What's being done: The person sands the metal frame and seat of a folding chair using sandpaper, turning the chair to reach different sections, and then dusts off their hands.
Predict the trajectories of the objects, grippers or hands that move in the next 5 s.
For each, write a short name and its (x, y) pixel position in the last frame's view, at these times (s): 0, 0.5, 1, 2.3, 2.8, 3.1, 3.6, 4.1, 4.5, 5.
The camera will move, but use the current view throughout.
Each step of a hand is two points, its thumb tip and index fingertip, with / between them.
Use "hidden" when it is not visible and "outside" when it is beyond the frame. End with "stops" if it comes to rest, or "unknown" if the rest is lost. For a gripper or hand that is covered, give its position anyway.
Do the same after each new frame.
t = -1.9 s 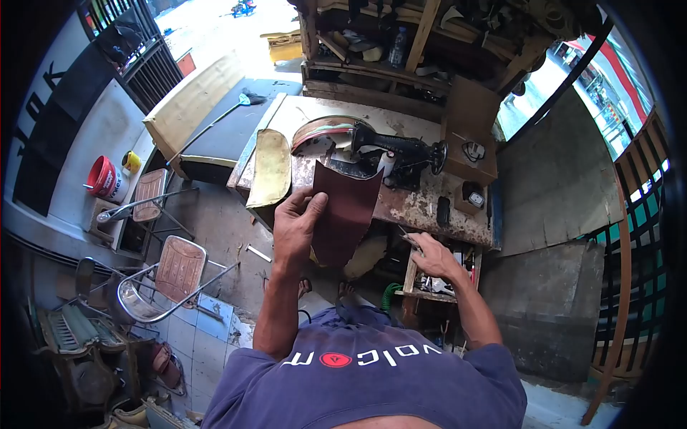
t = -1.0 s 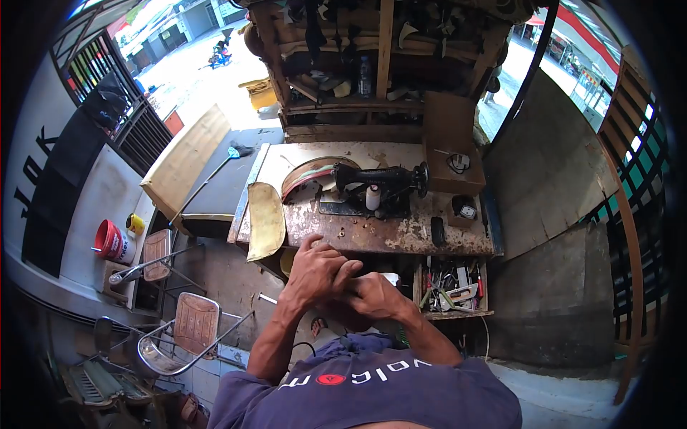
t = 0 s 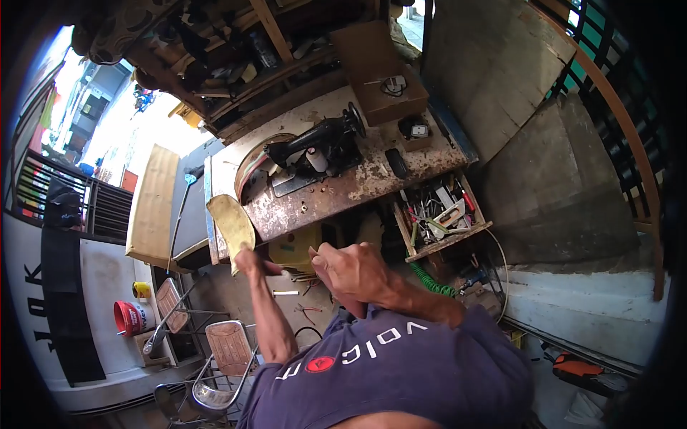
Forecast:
large maroon sandpaper sheet: (339, 290) (458, 186) (359, 251) hidden hidden hidden hidden hidden hidden hidden
small white-backed sandpaper piece: (269, 268) (260, 318) (265, 332) (245, 346) (244, 381) (247, 386) (258, 376) (255, 363) (255, 362) (251, 323)
left hand: (239, 241)/(253, 252) (221, 302)/(234, 314) (227, 324)/(241, 334) (222, 413)/(227, 418) (224, 404)/(219, 411) (224, 404)/(220, 410) (223, 406)/(221, 412) (219, 414)/(215, 413) stops
right hand: (319, 262)/(328, 260) (517, 166)/(515, 169) (286, 334)/(258, 305) (248, 345)/(244, 347) (246, 375)/(236, 378) (251, 375)/(238, 376) (262, 360)/(247, 356) (261, 362)/(247, 360) (262, 360)/(248, 359) (254, 325)/(245, 320)

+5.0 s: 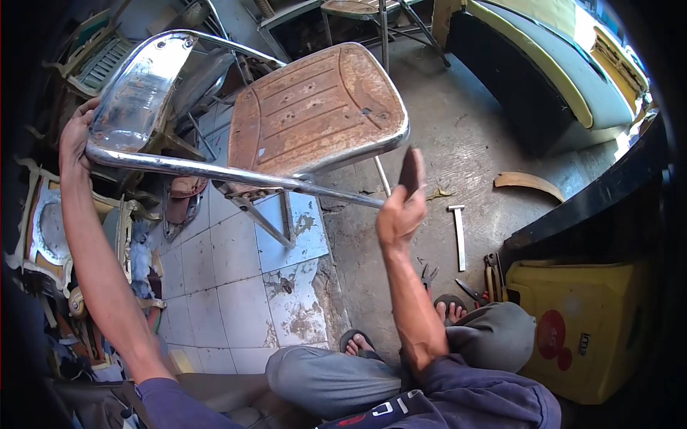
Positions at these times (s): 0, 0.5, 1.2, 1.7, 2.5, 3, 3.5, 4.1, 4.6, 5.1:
rusty folding chair with chrome backrest: (290, 120) (257, 170) (258, 167) (258, 163) (259, 157) (257, 158) (255, 162) (256, 162) (258, 159) (260, 157)
small white-backed sandpaper piece: (411, 172) (355, 131) (366, 146) (370, 129) (361, 148) (349, 164) (349, 119) (346, 109) (348, 159) (365, 148)
left hand: (95, 108)/(100, 99) (75, 155)/(74, 149) (71, 160)/(68, 154) stops
right hand: (401, 185)/(419, 152) (336, 146)/(366, 123) (346, 159)/(370, 137) (357, 124)/(374, 123) (329, 156)/(369, 137) (323, 177)/(368, 145) (327, 131)/(367, 106) (328, 128)/(356, 101) (318, 198)/(357, 149) (358, 154)/(365, 138)

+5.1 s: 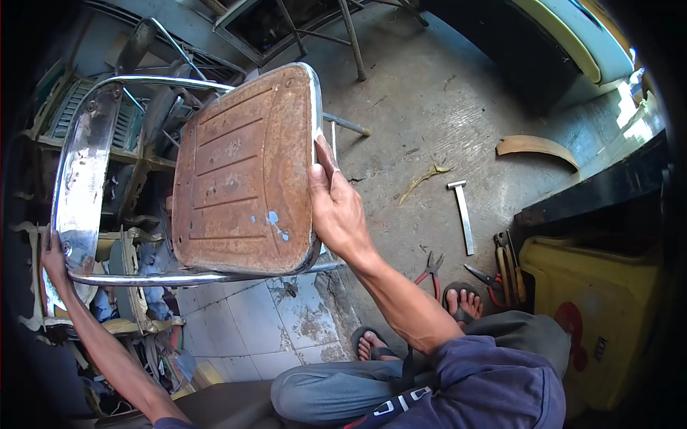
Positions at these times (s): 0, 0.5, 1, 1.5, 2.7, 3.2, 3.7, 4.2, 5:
small white-backed sandpaper piece: (323, 153) (327, 149) (327, 142) (329, 137) (323, 103) (301, 70) (295, 85) (296, 167) (349, 163)
right hand: (313, 166)/(324, 139) (319, 159)/(325, 135) (322, 149)/(322, 130) (325, 142)/(325, 124) (321, 107)/(321, 93) (290, 83)/(300, 62) (282, 103)/(291, 80) (284, 207)/(279, 165) (348, 167)/(356, 139)

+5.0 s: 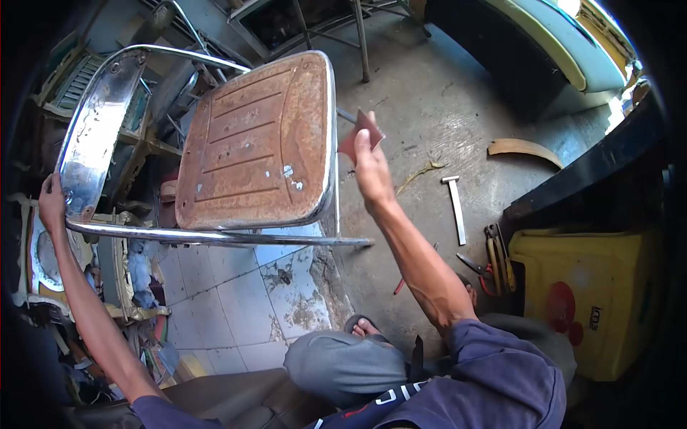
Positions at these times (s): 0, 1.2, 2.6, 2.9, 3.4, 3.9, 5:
rusty folding chair with chrome backrest: (238, 148) (220, 188) (215, 195) (216, 193) (222, 190) stops
small white-backed sandpaper piece: (362, 136) (305, 147) (297, 165) (287, 227) (294, 210) (299, 214) (308, 196)
left hand: (55, 174)/(50, 176) (249, 291)/(245, 254) (257, 293)/(249, 263) (253, 288)/(247, 260) (270, 282)/(254, 255) (275, 268)/(253, 252) (273, 272)/(253, 258)
right hand: (363, 136)/(367, 119) (324, 166)/(287, 143) (312, 173)/(280, 158) (312, 188)/(278, 170) (304, 227)/(296, 186) (309, 232)/(305, 187) (319, 215)/(313, 167)

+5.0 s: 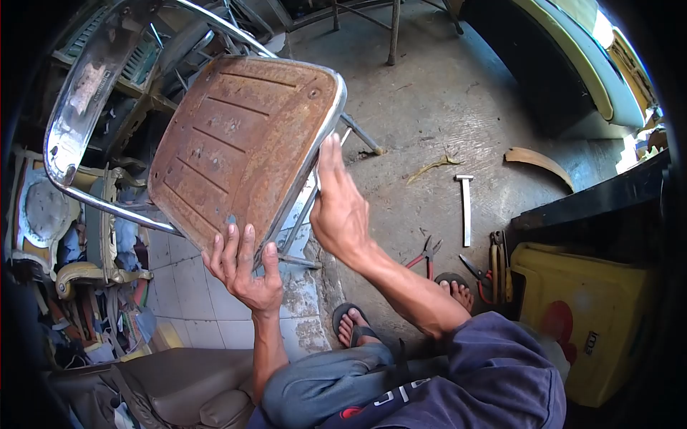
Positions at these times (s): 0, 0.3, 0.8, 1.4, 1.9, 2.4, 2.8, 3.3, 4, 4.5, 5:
small white-backed sandpaper piece: (321, 169) (317, 180) (317, 174) (328, 156) (331, 150) (330, 151) (326, 158) (333, 147) (336, 107) (323, 116) (298, 173)
left hand: (269, 250)/(248, 231) (268, 246)/(248, 227) (264, 246)/(248, 227) (262, 251)/(249, 230) (264, 249)/(249, 228) (264, 251)/(248, 232) (262, 249)/(247, 229) (261, 249)/(248, 229) (261, 250)/(247, 230) (260, 250)/(248, 230) (256, 243)/(247, 222)
right hand: (330, 193)/(333, 137) (325, 202)/(328, 147) (323, 193)/(332, 136) (333, 176)/(337, 126) (338, 166)/(345, 119) (335, 168)/(345, 121) (333, 178)/(340, 127) (335, 171)/(341, 120) (345, 150)/(341, 94) (333, 157)/(311, 105) (319, 197)/(284, 157)

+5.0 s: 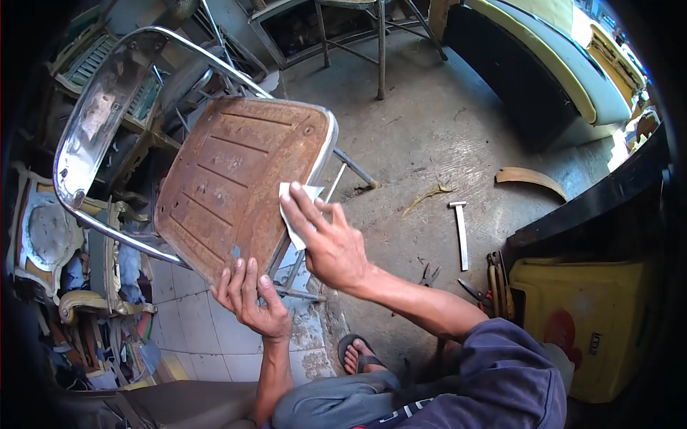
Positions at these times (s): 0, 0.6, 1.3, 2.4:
rusty folding chair with chrome backrest: (225, 177) (233, 154) (241, 152) (240, 193)
small white-backed sandpaper piece: (297, 210) (301, 224) (385, 157) (327, 249)
left hand: (260, 276)/(252, 256) (261, 236)/(257, 208) (253, 246)/(247, 220) (199, 274)/(209, 249)
right hand: (318, 232)/(284, 196) (323, 227)/(293, 208) (389, 177)/(395, 139) (328, 258)/(310, 248)

